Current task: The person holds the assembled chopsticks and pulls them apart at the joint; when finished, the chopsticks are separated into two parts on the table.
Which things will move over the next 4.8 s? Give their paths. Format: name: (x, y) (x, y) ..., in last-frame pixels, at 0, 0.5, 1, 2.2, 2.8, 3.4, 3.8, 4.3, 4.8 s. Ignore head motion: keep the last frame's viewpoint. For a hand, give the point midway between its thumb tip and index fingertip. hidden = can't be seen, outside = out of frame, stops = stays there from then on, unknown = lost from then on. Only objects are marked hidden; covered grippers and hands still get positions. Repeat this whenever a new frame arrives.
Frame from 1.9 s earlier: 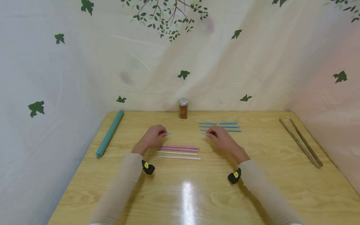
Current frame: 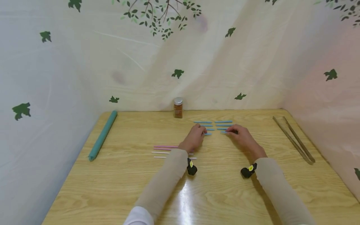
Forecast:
pink chopstick half: (164, 146) (164, 146) (164, 146) (164, 146) (164, 146) (164, 146) (165, 149) (165, 146) (172, 145)
pink chopstick half: (184, 148) (184, 148) (184, 148) (184, 148) (184, 148) (184, 148) (184, 148) (185, 145) (190, 142)
left hand: (205, 134) (207, 133) (207, 133) (201, 131) (175, 136) (160, 145) (160, 146) (160, 142) (170, 143)
right hand: (227, 132) (225, 133) (224, 133) (219, 130) (202, 136) (192, 146) (192, 147) (192, 145) (193, 141)

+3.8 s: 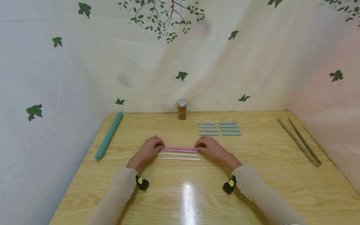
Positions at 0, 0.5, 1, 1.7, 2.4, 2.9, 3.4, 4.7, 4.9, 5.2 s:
pink chopstick half: (170, 148) (169, 144) (176, 143) (179, 145) (181, 145) (181, 143) (150, 134) (206, 137) (210, 140) (213, 139)
pink chopstick half: (188, 149) (189, 145) (193, 142) (191, 144) (192, 145) (193, 144) (226, 133) (234, 137) stops
left hand: (165, 147) (165, 143) (175, 144) (182, 145) (185, 145) (185, 144) (156, 135) (207, 138) (210, 140) (212, 139)
right hand: (196, 148) (196, 146) (197, 142) (188, 145) (190, 146) (192, 145) (225, 135) (235, 138) (233, 139) (232, 139)

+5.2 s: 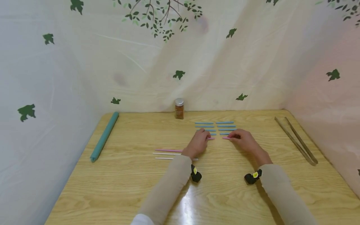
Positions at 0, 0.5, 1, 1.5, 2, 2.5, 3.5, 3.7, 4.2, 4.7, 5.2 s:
pink chopstick half: (165, 150) (165, 150) (165, 150) (165, 150) (165, 150) (165, 150) (165, 150) (162, 161) (164, 159) (171, 160) (174, 158)
pink chopstick half: (179, 151) (179, 151) (179, 151) (179, 151) (179, 151) (179, 151) (179, 151) (183, 157) (186, 153) stops
left hand: (210, 138) (210, 137) (211, 137) (211, 137) (209, 134) (189, 134) (166, 149) (166, 149) (168, 148) (177, 147) (182, 146)
right hand: (229, 138) (228, 138) (227, 138) (228, 137) (227, 136) (215, 136) (194, 149) (192, 152) (193, 148) (190, 145) (186, 147)

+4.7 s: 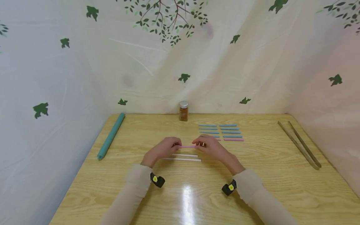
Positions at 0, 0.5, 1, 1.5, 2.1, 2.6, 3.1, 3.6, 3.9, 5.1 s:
pink chopstick half: (179, 147) (183, 146) (175, 141) (180, 139) (192, 141) (208, 142) (214, 144) (215, 142) (215, 143) (213, 144)
pink chopstick half: (193, 147) (192, 146) (202, 142) (204, 142) (226, 137) (240, 141) (235, 143) (232, 143) (232, 143) hidden
left hand: (182, 147) (186, 147) (178, 142) (183, 141) (193, 142) (208, 142) (213, 144) (213, 144) (213, 144) (193, 139)
right hand: (194, 146) (190, 148) (200, 144) (203, 143) (224, 138) (237, 141) (235, 144) (232, 144) (232, 144) (215, 141)

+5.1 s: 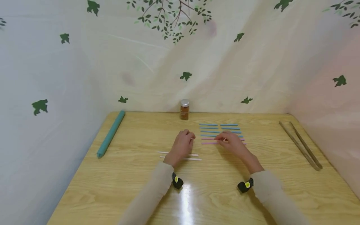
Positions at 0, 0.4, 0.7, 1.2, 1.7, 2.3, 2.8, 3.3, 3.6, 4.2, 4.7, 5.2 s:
white chopstick half: (163, 153) (163, 153) (163, 153) (173, 155) (182, 152) (184, 150) (185, 149) (149, 138) (161, 138) (191, 144) (211, 149) (215, 150)
white chopstick half: (192, 155) (192, 155) (192, 155) (190, 154) (195, 149) (193, 149) (194, 149) (232, 140) (234, 143) (240, 145) (240, 148) (238, 149)
left hand: (194, 138) (181, 144) (173, 150) (171, 150) (182, 150) (186, 149) (186, 148) (152, 138) (162, 137) (189, 143) (209, 147) (212, 149)
right hand: (217, 140) (202, 147) (196, 154) (196, 153) (193, 149) (191, 150) (193, 149) (231, 142) (233, 143) (242, 145) (241, 147) (239, 149)

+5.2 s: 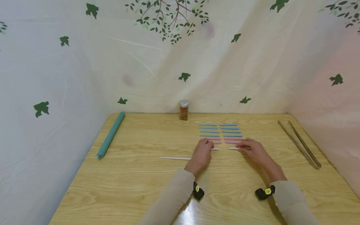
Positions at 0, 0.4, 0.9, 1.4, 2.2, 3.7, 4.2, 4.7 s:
white chopstick: (179, 158) (179, 158) (179, 158) (179, 158) (179, 158) (183, 156) (186, 149) (186, 148)
left hand: (211, 149) (212, 148) (212, 148) (213, 148) (183, 147) (178, 155) (185, 152) (184, 150)
right hand: (238, 148) (238, 148) (237, 148) (236, 147) (215, 145) (197, 156) (192, 152) (192, 151)

